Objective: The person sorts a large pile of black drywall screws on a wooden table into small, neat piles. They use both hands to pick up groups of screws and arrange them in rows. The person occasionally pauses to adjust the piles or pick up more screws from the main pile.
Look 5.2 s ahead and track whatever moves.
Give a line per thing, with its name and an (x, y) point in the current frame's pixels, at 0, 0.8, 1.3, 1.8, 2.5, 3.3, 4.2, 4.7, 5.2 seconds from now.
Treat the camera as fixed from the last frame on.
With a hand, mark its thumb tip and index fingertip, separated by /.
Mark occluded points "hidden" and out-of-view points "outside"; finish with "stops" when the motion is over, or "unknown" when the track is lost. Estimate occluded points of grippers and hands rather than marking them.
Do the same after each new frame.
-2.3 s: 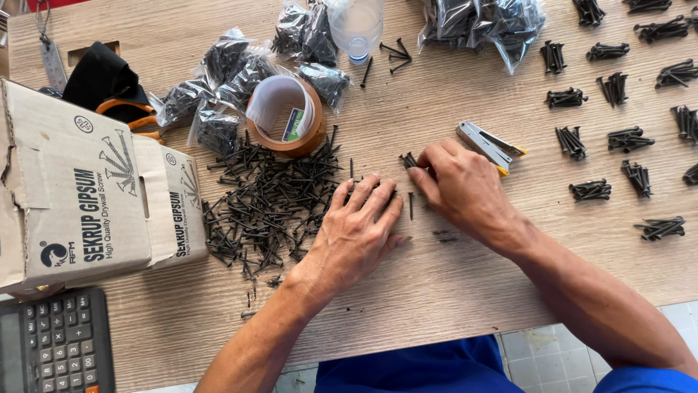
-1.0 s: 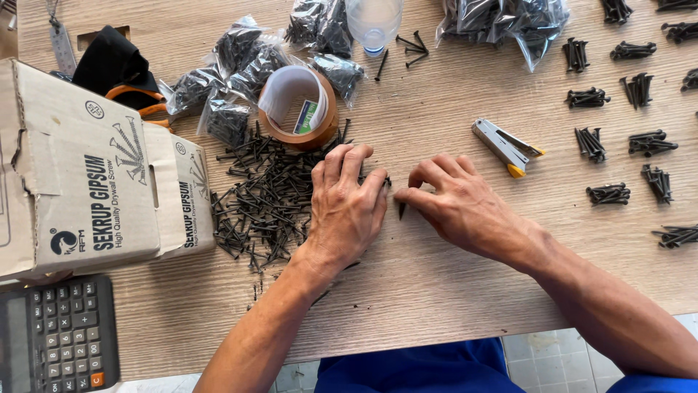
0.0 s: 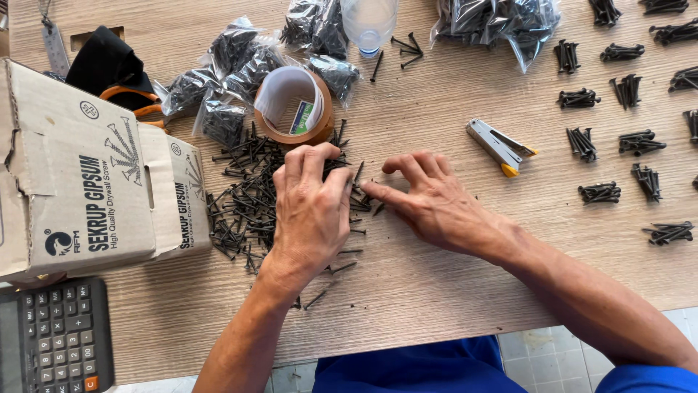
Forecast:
small bunch of black screws: hidden (454, 200) (459, 206) (466, 216) (611, 230) stops
left hand: (346, 185)/(348, 183) (367, 200)/(371, 201) (435, 235)/(444, 194) (454, 225)/(455, 211) (567, 280)/(595, 238) (564, 268)/(592, 244) (340, 169)/(344, 158) (325, 168)/(329, 158) (338, 196)/(346, 182)
right hand: (386, 203)/(369, 186) (426, 247)/(413, 241) (461, 220)/(467, 175) (467, 222)/(463, 210) (600, 225)/(616, 218) (601, 226)/(620, 218) (408, 237)/(398, 219) (375, 202)/(380, 200) (379, 188)/(381, 183)

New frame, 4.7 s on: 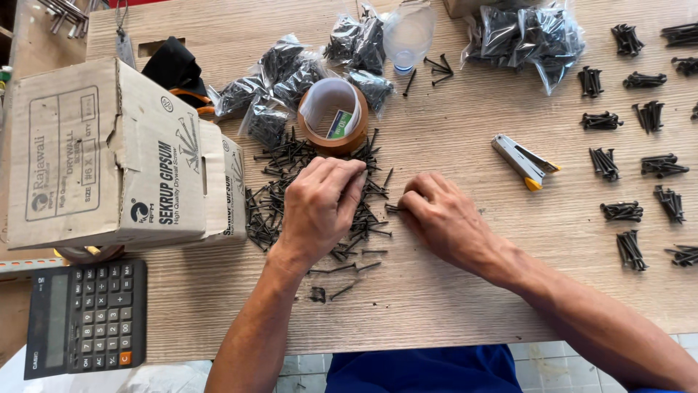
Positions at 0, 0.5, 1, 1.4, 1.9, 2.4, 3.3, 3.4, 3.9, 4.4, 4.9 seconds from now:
small bunch of black screws: (397, 210) (409, 205) (410, 206) (415, 206) (415, 206) (417, 202) (448, 201) stops
left hand: (363, 173)/(368, 164) (369, 201)/(378, 189) (364, 196)/(370, 194) (368, 183)/(376, 180) (407, 177)/(404, 173) (394, 166)/(394, 143) (366, 191)/(364, 183) (368, 194)/(364, 184) (369, 227)/(365, 214) (363, 221)/(367, 224) (370, 254)/(366, 254)
right hand: (403, 210)/(407, 208) (407, 197)/(410, 192) (404, 191)/(405, 187) (415, 175)/(409, 178) (426, 185)/(432, 185) (409, 191)/(415, 190) (445, 217)/(451, 200) (443, 218)/(452, 199) (382, 244)/(385, 241) (416, 243)/(417, 232) (415, 243)/(419, 238)

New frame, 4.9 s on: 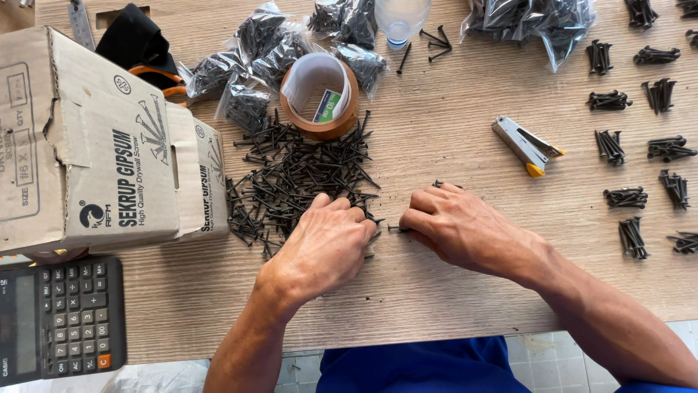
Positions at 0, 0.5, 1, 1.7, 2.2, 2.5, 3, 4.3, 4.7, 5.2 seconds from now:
small bunch of black screws: (445, 187) (445, 187) (445, 187) (445, 187) (445, 187) (445, 187) (445, 187) (443, 198) (446, 193) (480, 229)
left hand: (363, 246)/(358, 246) (348, 235)/(344, 244) (382, 241)/(372, 241) (374, 241)/(369, 242) (373, 242)/(370, 241) (378, 247)/(374, 241) (380, 247)/(375, 240) (375, 240)/(372, 246) (376, 241)/(373, 244) (401, 238)/(386, 240)
right hand: (410, 232)/(414, 227) (379, 248)/(382, 250) (402, 242)/(404, 238) (409, 248)/(416, 231) (410, 257)/(412, 236) (424, 259)/(422, 239) (410, 254)/(409, 236) (445, 229)/(457, 217) (446, 201)/(454, 193) (489, 232)/(479, 220)

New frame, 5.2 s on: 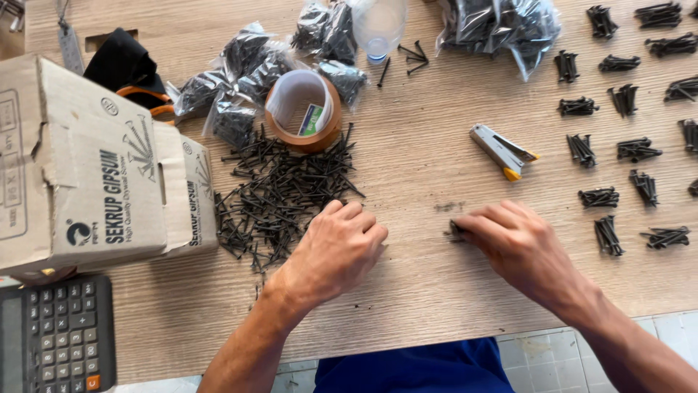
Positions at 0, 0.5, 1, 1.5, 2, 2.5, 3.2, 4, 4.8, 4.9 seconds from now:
silver stapler with yellow tips: (502, 151) (502, 146) (437, 136) (434, 140) (434, 139) (445, 138) stops
small bunch of black screws: (459, 230) (501, 243) (512, 163) (511, 94) (522, 94) stops
left hand: (384, 242)/(369, 245) (504, 189)/(524, 159) (449, 172)/(453, 160) (479, 148)/(502, 118) (476, 144)/(499, 120) (338, 156)/(355, 139) (382, 235)/(379, 216) (375, 232)/(373, 222) (364, 235)/(369, 230) (364, 236)/(368, 229)
right hand: (469, 233)/(458, 222) (512, 250)/(497, 239) (519, 161)/(508, 161) (510, 100)/(509, 88) (514, 110)/(514, 83) (398, 250)/(387, 225) (415, 243)/(403, 210) (409, 232)/(408, 212) (401, 223)/(407, 223) (401, 222)/(409, 221)

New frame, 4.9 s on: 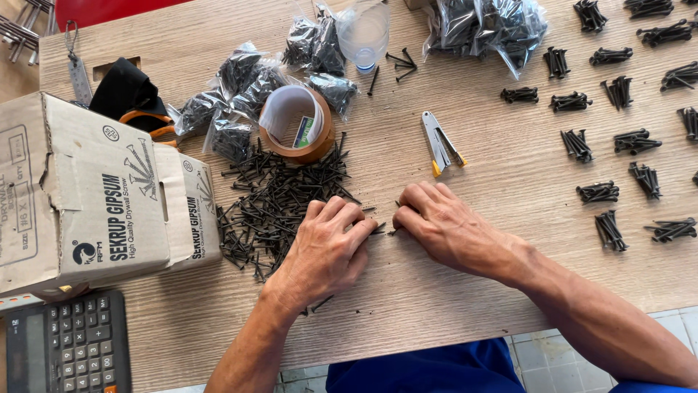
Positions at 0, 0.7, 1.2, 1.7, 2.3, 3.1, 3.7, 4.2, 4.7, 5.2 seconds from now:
small bunch of black screws: (400, 224) (403, 213) (405, 205) (399, 200) (394, 206) (363, 211) (370, 226) (377, 231) (401, 209) (403, 228)
left hand: (363, 243)/(366, 236) (359, 259)/(354, 234) (367, 238)/(358, 238) (402, 279)/(399, 280) (408, 287)/(405, 291) (405, 286)/(403, 291) (406, 289)/(404, 293) (407, 289)/(404, 294) (402, 286)/(406, 291) (401, 251)/(398, 251)
right hand: (399, 227)/(407, 226) (359, 243)/(361, 240) (399, 228)/(407, 218) (398, 212)/(395, 187) (406, 206)/(405, 211) (358, 214)/(365, 209) (362, 228)/(373, 224) (376, 231)/(389, 227) (409, 204)/(419, 199) (402, 230)/(411, 220)

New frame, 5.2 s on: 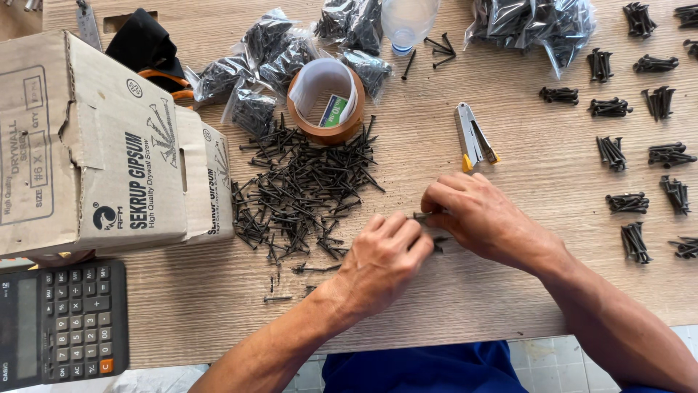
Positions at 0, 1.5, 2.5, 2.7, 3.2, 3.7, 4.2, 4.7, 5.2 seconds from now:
small bunch of black screws: (428, 222) (470, 230) (557, 132) (552, 134) (561, 135) stops
few black screws: hidden hidden hidden hidden hidden (350, 278) (332, 279) (334, 283) (360, 270)
left hand: (424, 245)/(422, 244) (465, 242)/(460, 224) (535, 168)/(547, 138) (538, 171)/(548, 137) (447, 171)/(458, 168) (350, 159)/(331, 179) (355, 166)/(336, 178) (356, 165)/(337, 177) (332, 167)/(317, 177)
right hand: (423, 224)/(434, 214) (481, 231)/(479, 228) (560, 135)/(566, 138) (570, 134)/(568, 138) (474, 213)/(469, 211) (378, 253)/(379, 250) (329, 293)/(334, 261) (335, 292)/(324, 290) (372, 269)/(370, 271)

